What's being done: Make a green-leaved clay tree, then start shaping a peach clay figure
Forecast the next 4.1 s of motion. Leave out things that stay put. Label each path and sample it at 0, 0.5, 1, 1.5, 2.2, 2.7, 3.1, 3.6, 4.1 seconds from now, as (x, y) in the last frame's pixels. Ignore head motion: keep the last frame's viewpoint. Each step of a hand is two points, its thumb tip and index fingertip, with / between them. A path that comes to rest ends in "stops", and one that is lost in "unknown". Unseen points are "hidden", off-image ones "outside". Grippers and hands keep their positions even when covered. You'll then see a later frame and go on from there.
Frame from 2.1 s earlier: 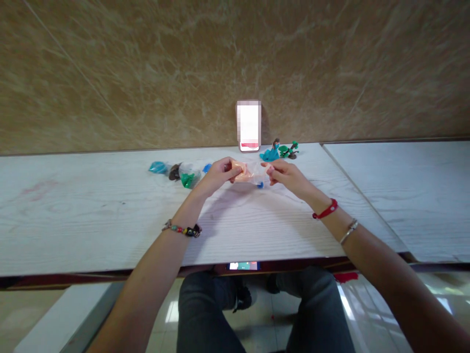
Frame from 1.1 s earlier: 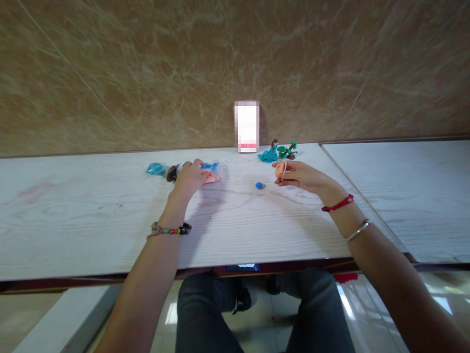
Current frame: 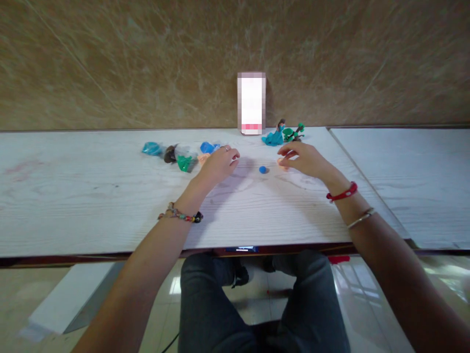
piece of peach clay: (283, 162) (283, 165) (281, 163) (282, 163) (282, 168) (281, 163) (276, 162) (273, 168) (275, 169)
right hand: (280, 164)/(279, 159) (280, 170)/(279, 169) (281, 170)/(277, 159) (282, 169)/(276, 163) (281, 172)/(276, 168) (276, 163)/(274, 157) (275, 164)/(270, 160) (274, 168)/(265, 164) (276, 169)/(267, 164)

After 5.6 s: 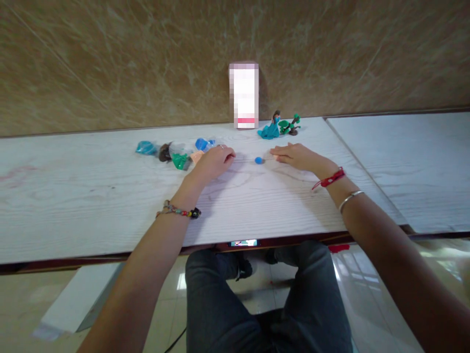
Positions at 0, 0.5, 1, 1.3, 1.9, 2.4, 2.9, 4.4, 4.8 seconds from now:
small blue clay ball: (258, 161) (258, 161) (251, 155) stops
left hand: (232, 158)/(234, 160) (236, 159)/(239, 155) (251, 159)/(257, 152) (251, 162)/(257, 149) (252, 156)/(254, 149) (249, 151)/(252, 149) (244, 150)/(248, 150) (241, 150)/(243, 154) (241, 150)/(243, 154)
right hand: (274, 163)/(264, 159) (279, 160)/(271, 156) (276, 165)/(265, 158) (277, 165)/(270, 157) (265, 176)/(258, 165) (260, 179)/(259, 160) (259, 174)/(260, 160) (264, 188)/(259, 169) (264, 174)/(261, 159)

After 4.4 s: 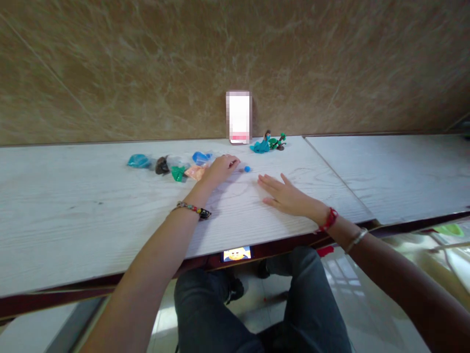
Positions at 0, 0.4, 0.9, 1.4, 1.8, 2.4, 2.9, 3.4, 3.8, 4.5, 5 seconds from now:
left hand: (238, 163)/(239, 166) (238, 163)/(239, 166) (238, 164)/(238, 167) (247, 168)/(249, 168) (258, 180)/(260, 181) (260, 182)/(255, 183) (247, 183)/(248, 181) (241, 170)/(241, 172) stops
right hand: (262, 196)/(255, 179) (260, 183)/(256, 170) (265, 192)/(256, 179) (267, 181)/(263, 172) (264, 179)/(264, 180) (264, 179)/(262, 184) (261, 187)/(261, 190) (258, 188)/(259, 187) (260, 184)/(259, 185) (264, 189)/(256, 184) (260, 199)/(257, 180)

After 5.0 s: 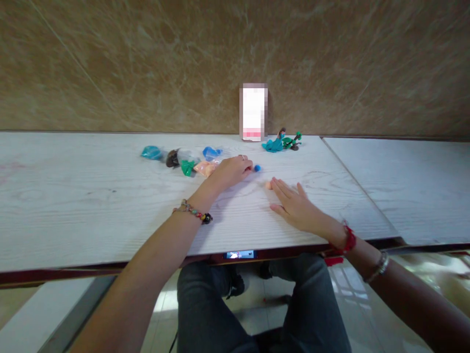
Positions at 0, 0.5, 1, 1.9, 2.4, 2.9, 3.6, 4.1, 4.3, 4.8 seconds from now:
piece of peach clay: (269, 185) (267, 186) (262, 184) (258, 180) (259, 187) (259, 185) (256, 179) (258, 184) stops
small blue clay ball: (257, 168) (257, 168) (257, 168) (257, 168) (257, 168) (257, 168) (252, 173) (250, 183) (250, 183) (249, 169)
left hand: (249, 170)/(249, 171) (247, 168)/(247, 170) (246, 167)/(246, 170) (246, 168)/(245, 170) (247, 168)/(246, 170) (250, 165)/(251, 166) (252, 168)/(255, 163) (251, 162)/(254, 160) (254, 170)/(255, 165) (251, 176)/(252, 169)
right hand: (268, 201)/(266, 181) (268, 205)/(265, 182) (267, 204)/(262, 181) (257, 202)/(256, 181) (257, 204)/(255, 183) (260, 213)/(255, 190) (259, 198)/(256, 178) stops

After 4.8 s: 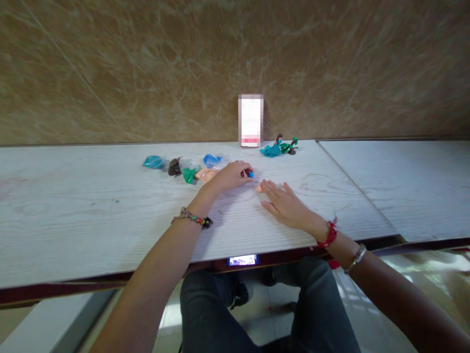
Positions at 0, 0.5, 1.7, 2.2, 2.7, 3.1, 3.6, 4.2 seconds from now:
left hand: (252, 181)/(253, 174) (252, 182)/(255, 171) (250, 170)/(252, 170) stops
right hand: (264, 203)/(260, 185) (265, 200)/(262, 183) (273, 191)/(266, 175) (279, 197)/(262, 189) (278, 194)/(262, 188) (278, 194)/(262, 189) unknown

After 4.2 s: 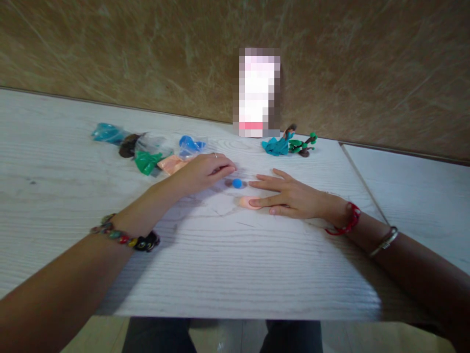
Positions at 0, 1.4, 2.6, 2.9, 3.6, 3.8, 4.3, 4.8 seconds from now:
piece of peach clay: (248, 203) (255, 179) (252, 182) (252, 183) (253, 181) (253, 181) (253, 178) (254, 184)
left hand: (235, 171)/(235, 174) (235, 185)/(237, 176) (237, 191)/(245, 175) (238, 191)/(247, 174) (239, 192)/(245, 177) (238, 194)/(246, 172) (237, 192)/(247, 172) (223, 183)/(233, 160)
right hand: (269, 213)/(248, 205) (257, 181)/(260, 171) (252, 189)/(254, 182) (252, 190)/(254, 182) (253, 191)/(252, 177) (254, 191)/(252, 176) (257, 188)/(252, 170) (260, 192)/(257, 167)

